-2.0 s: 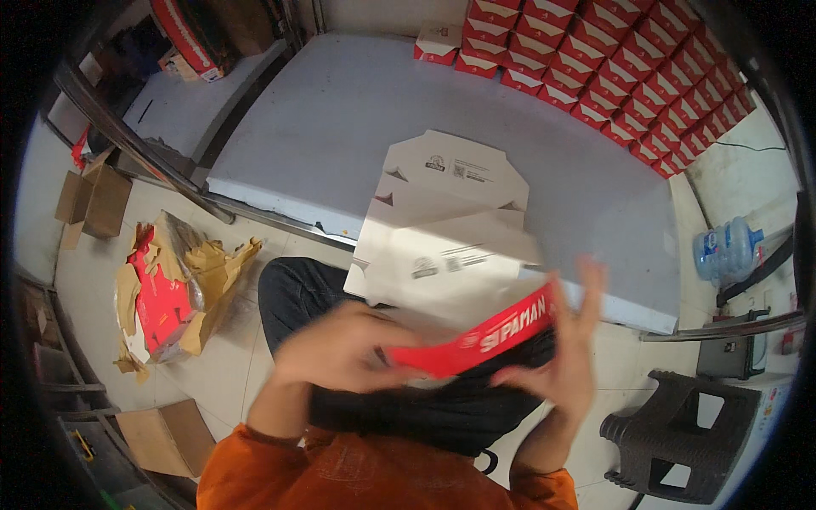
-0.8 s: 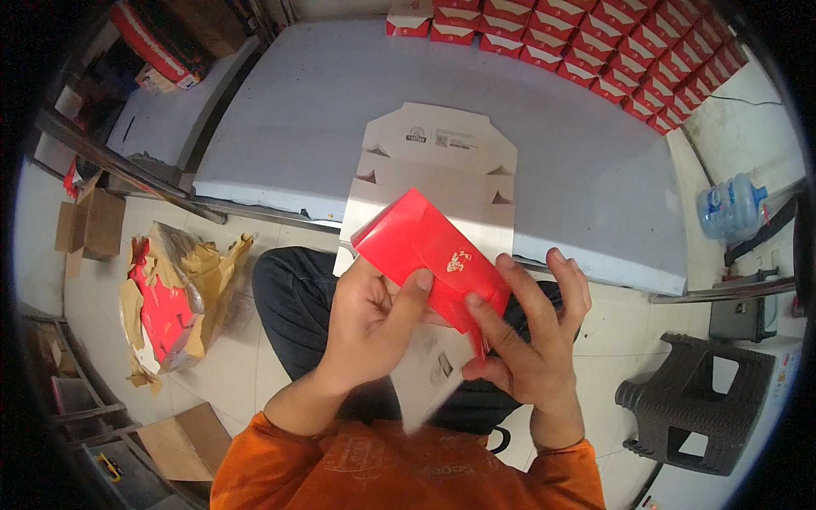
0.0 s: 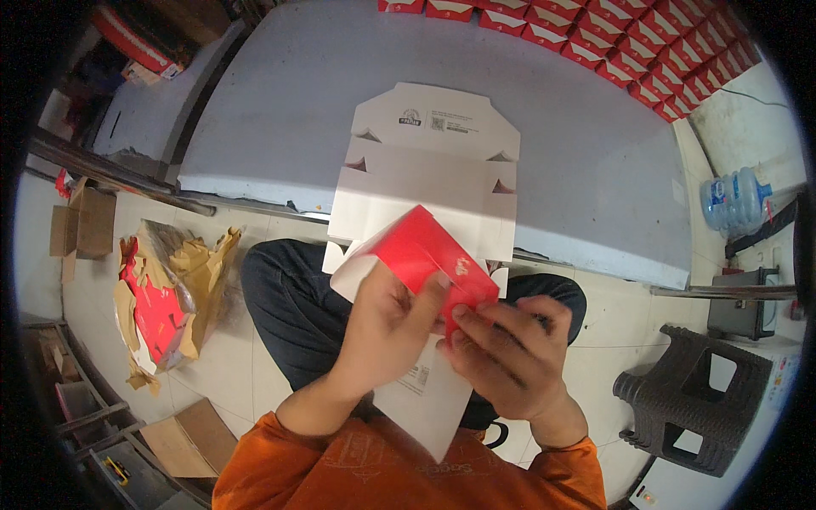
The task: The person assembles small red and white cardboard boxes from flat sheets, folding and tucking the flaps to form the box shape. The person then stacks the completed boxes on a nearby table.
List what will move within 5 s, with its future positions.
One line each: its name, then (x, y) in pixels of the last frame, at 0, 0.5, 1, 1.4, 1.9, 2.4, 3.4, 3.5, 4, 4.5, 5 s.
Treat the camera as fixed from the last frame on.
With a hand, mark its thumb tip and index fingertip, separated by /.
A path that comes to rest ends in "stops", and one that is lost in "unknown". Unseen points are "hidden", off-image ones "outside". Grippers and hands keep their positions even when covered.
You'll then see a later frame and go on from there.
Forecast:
red and white cardboard box: (421, 287) (442, 242) (436, 282) (419, 318) (430, 364) (440, 311) (353, 1) outside outside stops
red and white cardboard box: hidden hidden hidden hidden hidden hidden hidden hidden hidden (421, 184) (418, 161)
left hand: (442, 276)/(450, 264) (464, 247)/(461, 241) (435, 334)/(464, 303) (388, 382)/(415, 255) (419, 401)/(453, 274) (378, 309)/(371, 250) (260, 209)/(281, 203) (257, 216)/(279, 210) (278, 202)/(284, 203) (492, 215)/(464, 192) (468, 237)/(465, 198)
right hand: (462, 346)/(471, 344) (496, 290)/(505, 241) (478, 337)/(480, 251) (475, 292)/(472, 271) (489, 360)/(466, 329) (495, 298)/(499, 281) (357, 23)/outside (355, 17)/outside (380, 49)/(386, 28) (551, 284)/(549, 285) (488, 273)/(497, 260)

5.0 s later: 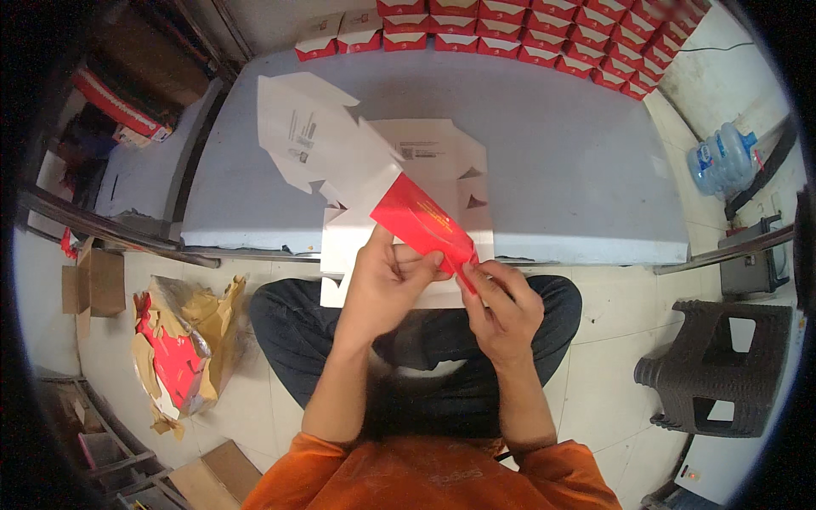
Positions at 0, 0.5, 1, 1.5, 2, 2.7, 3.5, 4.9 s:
red and white cardboard box: (383, 191) (377, 200) (374, 211) (377, 212) (422, 306) (377, 290) (371, 299) (382, 273)
left hand: (438, 252)/(430, 217) (453, 284)/(440, 242) (439, 271)/(424, 243) (452, 284)/(431, 247) (396, 353)/(394, 346) (327, 315)/(324, 332) (342, 355)/(340, 349) (358, 303)/(368, 281)
right hand: (467, 283)/(471, 269) (478, 284)/(479, 266) (455, 321)/(457, 297) (460, 299)/(464, 283) (453, 300)/(464, 275) (385, 289)/(387, 255) (413, 350)/(402, 279) (406, 370)/(421, 315)

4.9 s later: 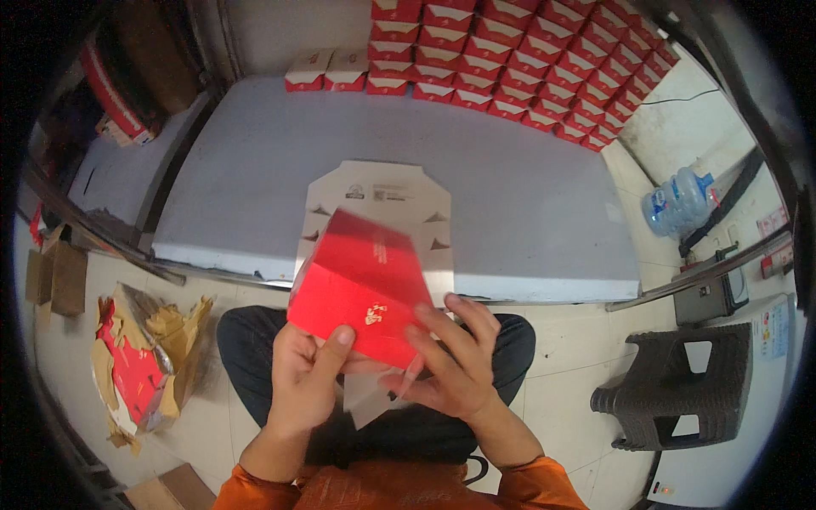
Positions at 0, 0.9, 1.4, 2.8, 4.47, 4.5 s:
red and white cardboard box: (363, 300) (360, 317) (366, 325) (278, 160) (267, 79) (267, 79)
left hand: (343, 325)/(351, 306) (401, 326)/(394, 299) (261, 425)/(219, 280) (199, 248)/(233, 231) (420, 275)/(407, 266) (421, 275)/(410, 269)
right hand: (380, 390)/(398, 338) (425, 344)/(410, 300) (451, 304)/(439, 289) (310, 198)/(300, 152) (483, 326)/(481, 328) (474, 323)/(476, 324)

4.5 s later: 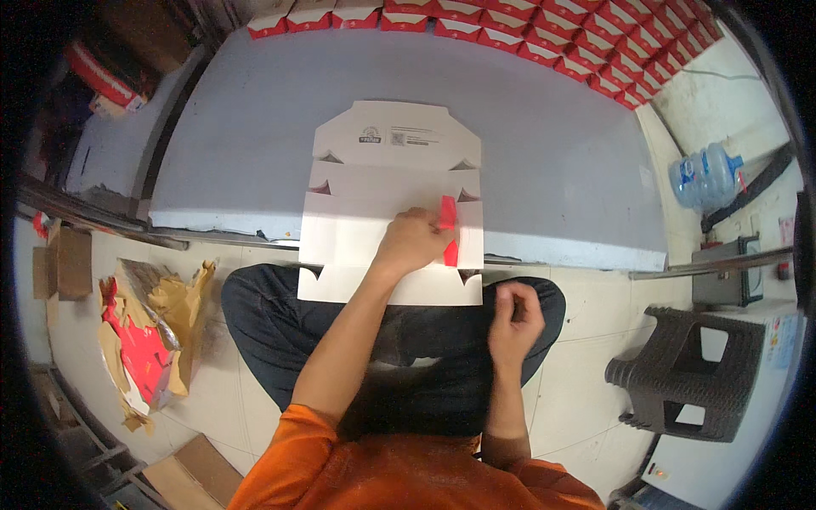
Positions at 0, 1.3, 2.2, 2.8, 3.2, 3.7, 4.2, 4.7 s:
red and white cardboard box: (395, 207) (398, 308) (424, 331) (415, 317) (414, 331) (388, 270) (396, 297) (405, 278)
left hand: (446, 231)/(433, 222) (411, 355)/(404, 339) (426, 364)/(430, 350) (421, 372)/(418, 369) (421, 346)/(434, 318) (340, 247)/(354, 215) (398, 267)/(401, 250) (407, 254)/(415, 243)
right hand: (503, 289)/(505, 289) (450, 326)/(460, 301) (472, 387)/(483, 353) (465, 365)/(469, 351) (453, 376)/(473, 347) (432, 350)/(438, 289) (450, 310)/(452, 289) (438, 306)/(447, 290)

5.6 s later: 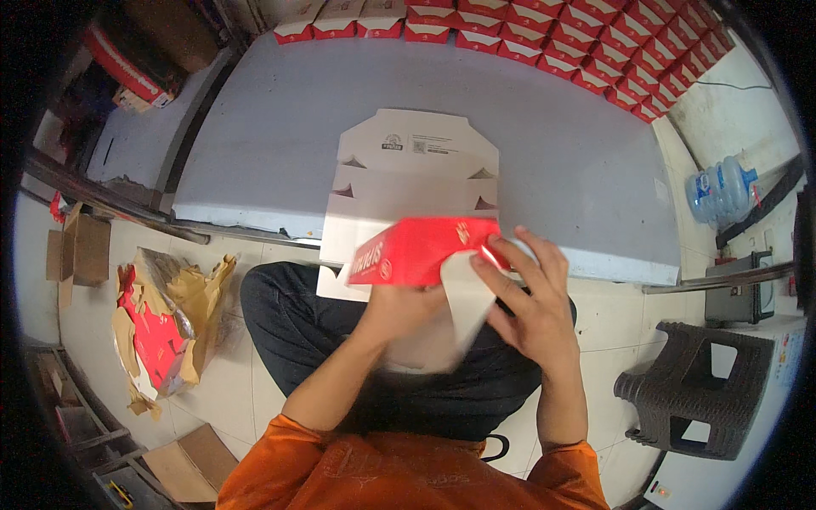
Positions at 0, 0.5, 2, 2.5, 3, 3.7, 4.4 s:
red and white cardboard box: (427, 274) (429, 304) (526, 346) (544, 357) (357, 362) (240, 40) (261, 35)
left hand: (458, 279)/(449, 247) (254, 390)/(322, 271) (462, 355)/(465, 299) (497, 334)/(488, 293) (353, 290)/(378, 302) (276, 336)/(274, 340) (280, 343)/(278, 344)
right hand: (495, 302)/(483, 267) (512, 286)/(511, 259) (552, 357)/(564, 334) (575, 366)/(577, 348) (434, 431)/(400, 388) (249, 49)/(230, 39) (276, 45)/(281, 35)

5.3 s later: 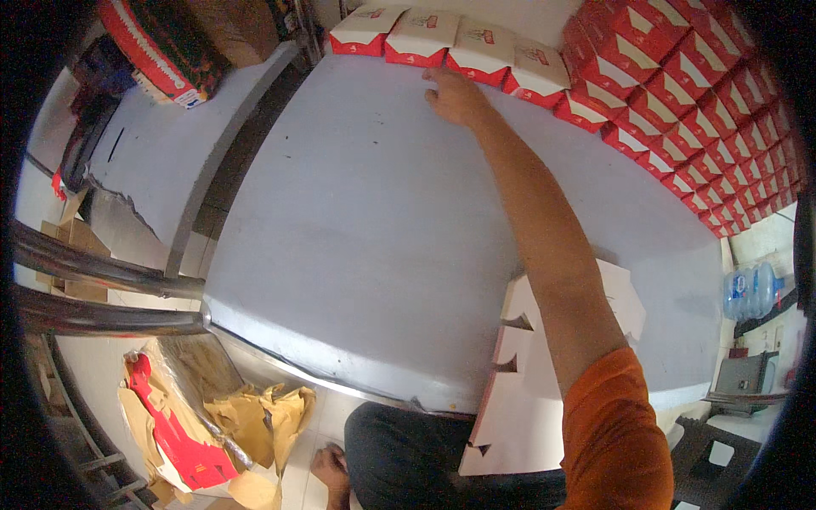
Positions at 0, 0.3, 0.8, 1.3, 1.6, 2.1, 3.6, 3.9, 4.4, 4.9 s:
stack of flat white box sheets: (542, 370) (542, 370) (554, 368) (541, 414) (566, 456) (554, 467) (544, 500) (557, 464) (542, 416) (495, 314)
left hand: (338, 452)/(337, 455) (341, 460)/(341, 461) (329, 461)/(333, 462) (499, 458)/(492, 423) (533, 505)/(533, 484) (554, 482)/(543, 458) outside/(555, 499) (527, 508)/(532, 472) (502, 477)/(494, 445) (240, 465)/(209, 446)
right hand: (426, 96)/(428, 75) (431, 90)/(440, 72) (606, 294)/(615, 278) (603, 466)/(601, 443) (598, 487)/(595, 479) (617, 501)/(588, 481) outside/(613, 499) outside/(583, 498) (611, 422)/(621, 383) (598, 358)/(609, 336)

